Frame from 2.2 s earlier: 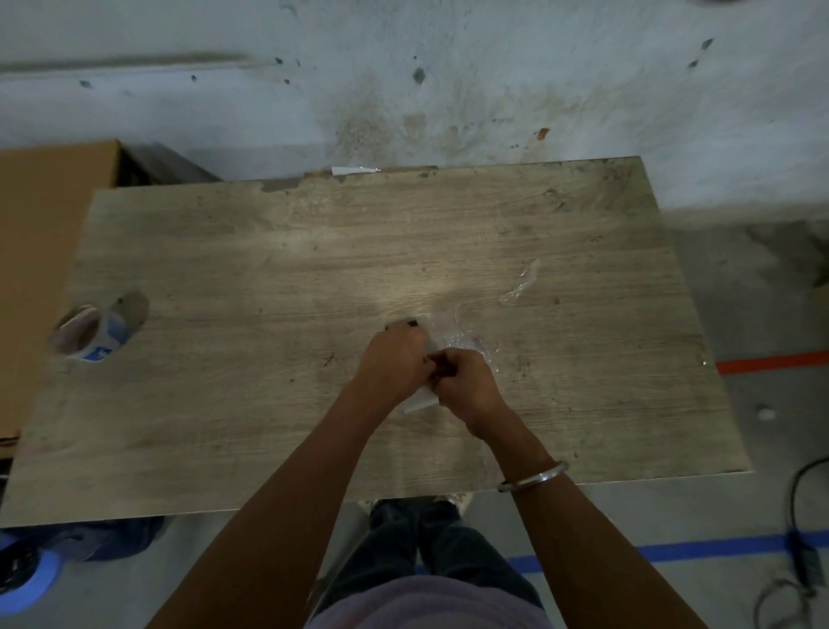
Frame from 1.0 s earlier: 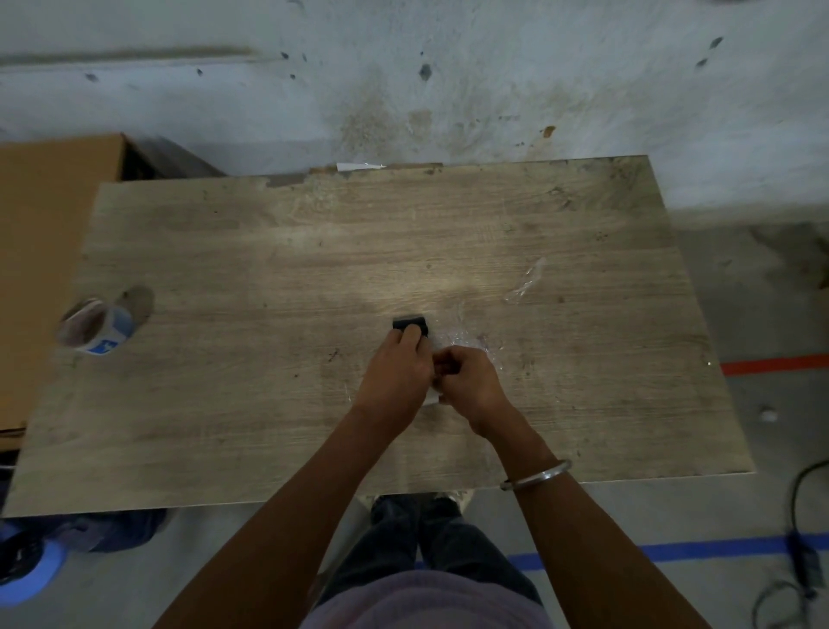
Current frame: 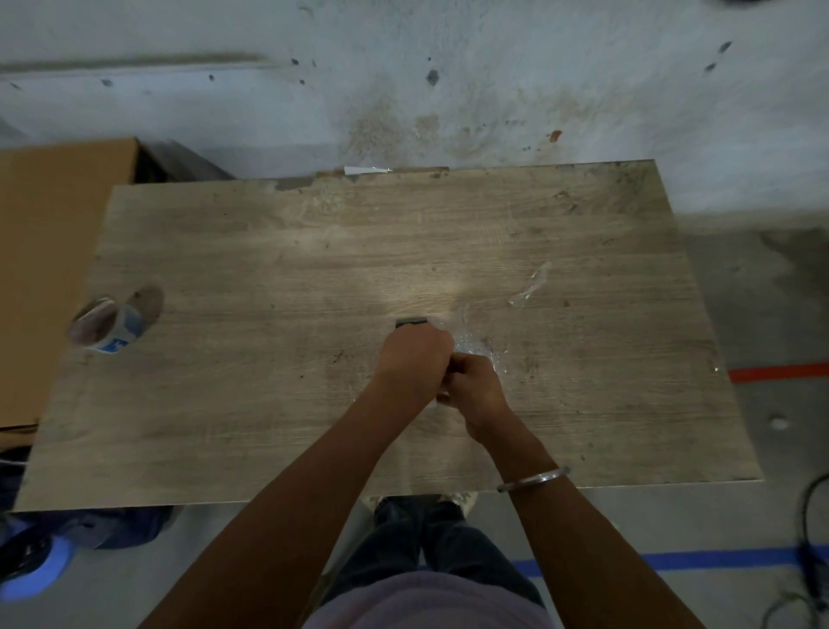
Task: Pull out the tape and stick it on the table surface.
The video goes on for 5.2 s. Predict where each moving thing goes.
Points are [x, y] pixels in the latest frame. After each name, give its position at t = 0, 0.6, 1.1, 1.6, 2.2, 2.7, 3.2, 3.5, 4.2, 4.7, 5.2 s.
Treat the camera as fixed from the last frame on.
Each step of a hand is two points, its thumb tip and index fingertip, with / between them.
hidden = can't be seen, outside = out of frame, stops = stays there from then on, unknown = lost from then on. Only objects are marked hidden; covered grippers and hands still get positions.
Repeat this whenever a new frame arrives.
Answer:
left hand: [428, 346]/[428, 346] [427, 354]/[417, 355] [415, 361]/[414, 356] [411, 364]/[415, 362] [412, 366]/[409, 357] [404, 371]/[405, 361] [404, 346]/[401, 340] [409, 362]/[408, 355] [404, 387]/[398, 370] [413, 380]/[404, 353] [409, 360]/[406, 347]
right hand: [437, 385]/[423, 375] [435, 379]/[424, 365] [427, 372]/[419, 367] [429, 375]/[421, 364] [423, 371]/[415, 372] [426, 380]/[418, 374] [427, 375]/[422, 372] [424, 374]/[419, 371] [421, 381]/[412, 381] [415, 378]/[407, 371] [416, 372]/[412, 369]

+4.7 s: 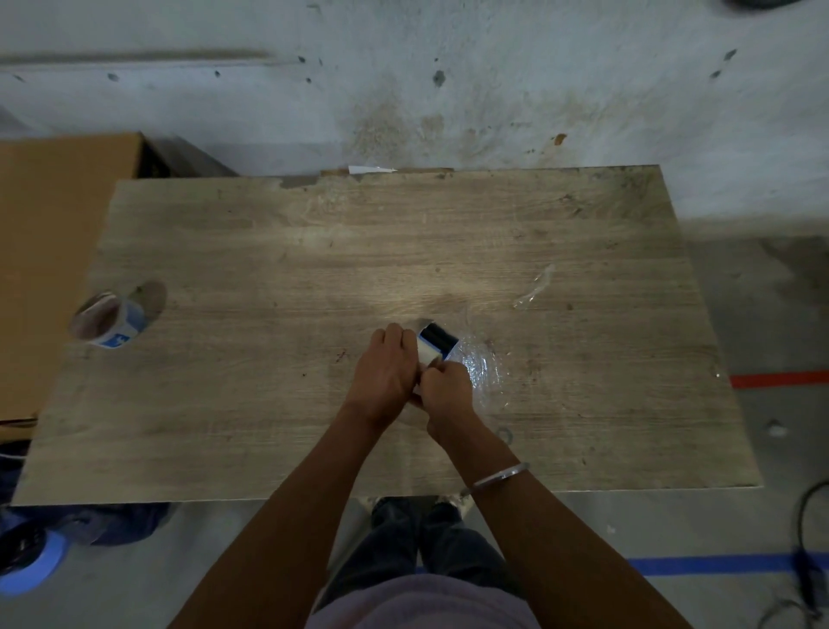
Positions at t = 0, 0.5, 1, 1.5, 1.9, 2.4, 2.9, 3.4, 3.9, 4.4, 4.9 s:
left hand: [416, 381]/[408, 354] [412, 361]/[410, 347] [415, 349]/[414, 340] [420, 359]/[411, 336] [411, 357]/[412, 356] [410, 350]/[406, 354] [410, 343]/[413, 343] [416, 338]/[417, 343] [418, 344]/[418, 346] [413, 348]/[417, 350] [411, 342]/[410, 344]
right hand: [418, 379]/[410, 372] [420, 373]/[416, 370] [425, 373]/[419, 368] [429, 369]/[420, 368] [423, 374]/[417, 369] [425, 374]/[417, 368] [429, 374]/[423, 372] [430, 364]/[430, 368] [426, 368]/[424, 374] [422, 374]/[422, 375] [430, 376]/[430, 381]

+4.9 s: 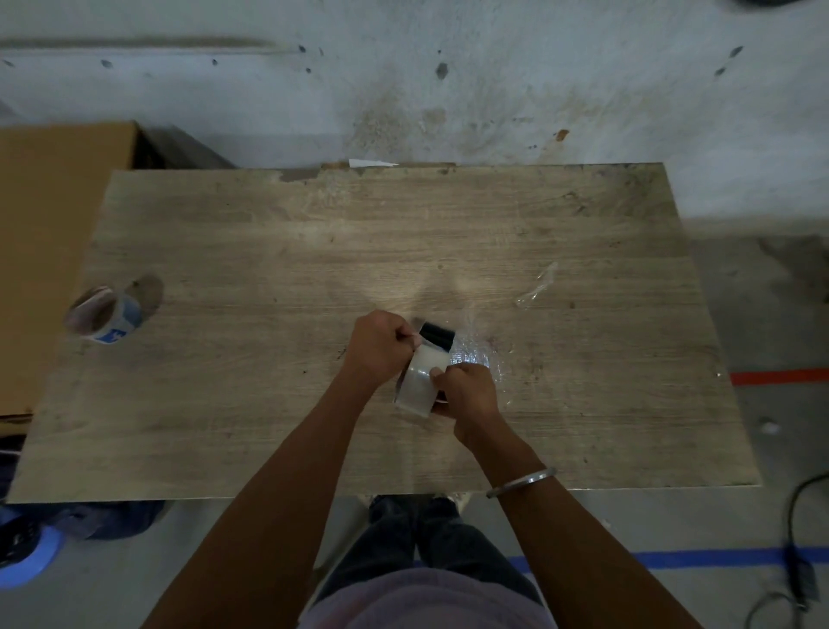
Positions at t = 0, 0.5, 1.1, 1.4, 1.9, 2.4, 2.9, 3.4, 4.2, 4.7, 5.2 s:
blue tape dispenser with clear tape roll: [424, 372] [429, 373] [432, 380] [432, 381] [434, 380] [430, 384] [434, 383] [435, 388] [438, 389] [440, 386] [448, 389]
left hand: [414, 339]/[414, 341] [417, 342]/[416, 345] [406, 359]/[403, 360] [395, 362]/[397, 362] [392, 372]/[396, 372] [380, 386]/[387, 385] [381, 364]/[387, 365] [377, 360]/[389, 362] [410, 353]/[413, 351] [441, 342]/[422, 355] [454, 339]/[440, 350]
right hand: [433, 374]/[433, 379] [436, 352]/[436, 363] [436, 364]/[434, 366] [440, 366]/[436, 369] [448, 362]/[445, 366] [442, 365]/[445, 370] [450, 364]/[443, 361] [423, 372]/[430, 370] [423, 371]/[439, 364] [438, 363]/[443, 359] [455, 363]/[461, 366]

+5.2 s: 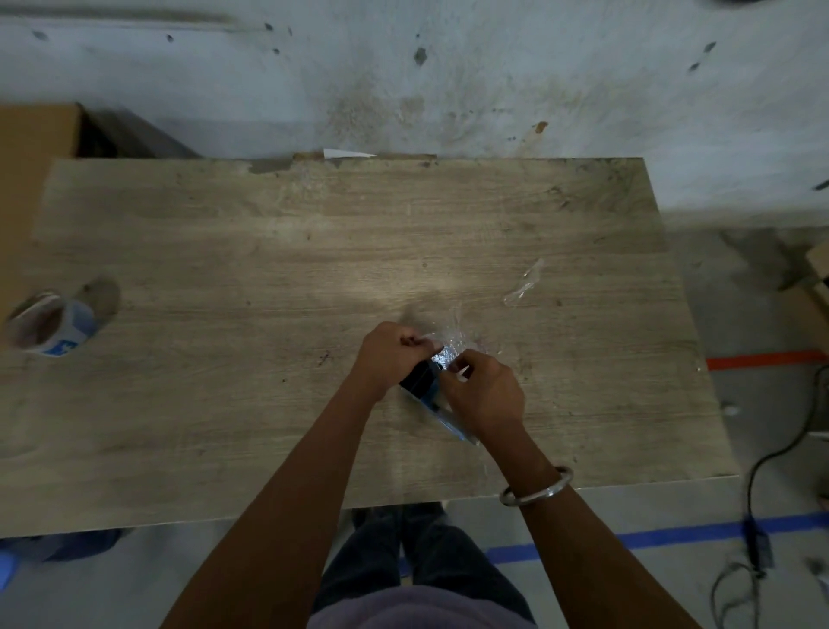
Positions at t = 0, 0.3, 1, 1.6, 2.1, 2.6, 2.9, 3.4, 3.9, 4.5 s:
blue tape dispenser with clear tape roll: [438, 396] [441, 394] [444, 400] [445, 407] [449, 410] [455, 415] [454, 417] [452, 418] stops
left hand: [443, 343]/[429, 354] [453, 339]/[433, 349] [458, 339]/[424, 355] [434, 355]/[422, 355] [438, 352]/[431, 358] [434, 356]/[425, 361] [438, 357]/[430, 357] [431, 357]/[425, 360] [426, 369]/[420, 373] [426, 375]/[424, 374]
right hand: [445, 368]/[451, 371] [449, 367]/[451, 370] [454, 369]/[454, 371] [451, 377]/[448, 375] [450, 377]/[441, 375] [451, 382]/[451, 383] [450, 380]/[453, 385] [454, 380]/[456, 382] [452, 381]/[454, 383] [453, 389]/[448, 386]

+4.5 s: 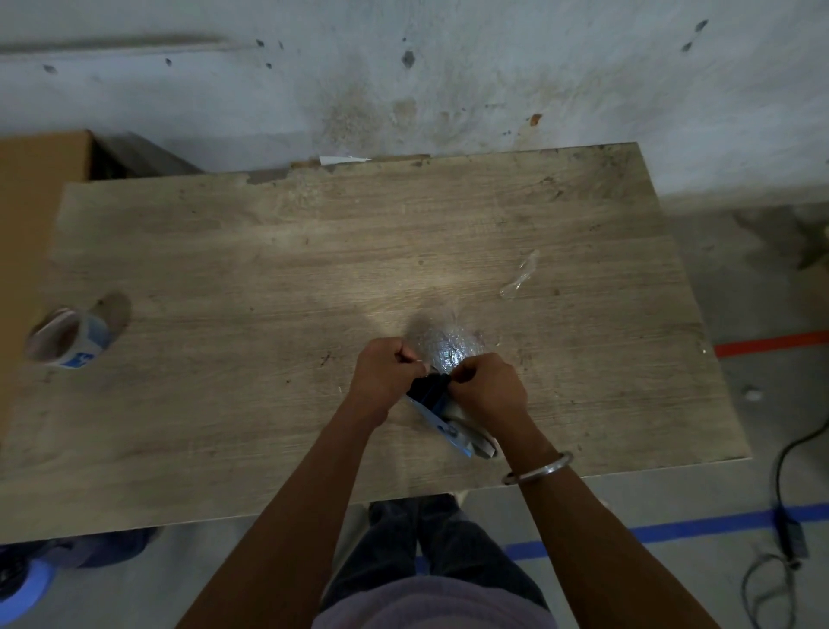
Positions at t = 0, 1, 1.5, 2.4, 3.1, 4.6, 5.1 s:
blue tape dispenser with clear tape roll: [448, 415] [446, 408] [439, 413] [487, 359] [490, 343] [497, 394] [511, 436]
left hand: [423, 369]/[420, 368] [409, 358]/[414, 352] [405, 365]/[412, 354] [398, 318]/[418, 295] [448, 352]/[445, 321] [455, 361]/[450, 324] [464, 408]/[461, 374]
right hand: [451, 382]/[446, 379] [451, 378]/[446, 381] [452, 430]/[455, 420] [511, 360]/[523, 362] [473, 363]/[510, 327] [484, 399]/[504, 383] [497, 444]/[519, 423]

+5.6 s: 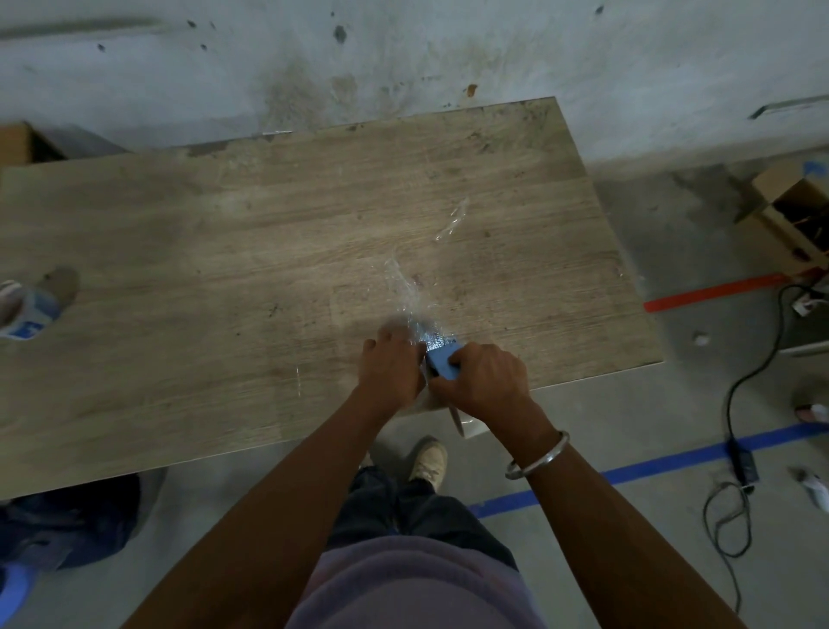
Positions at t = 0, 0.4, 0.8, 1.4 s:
blue tape dispenser with clear tape roll: [448, 370] [460, 391] [470, 416] [473, 353]
left hand: [420, 369]/[420, 346] [437, 382]/[435, 375] [446, 408]/[445, 399] [442, 335]/[449, 337]
right hand: [435, 370]/[458, 358] [446, 390]/[461, 376] [456, 424]/[478, 405] [502, 333]/[486, 327]

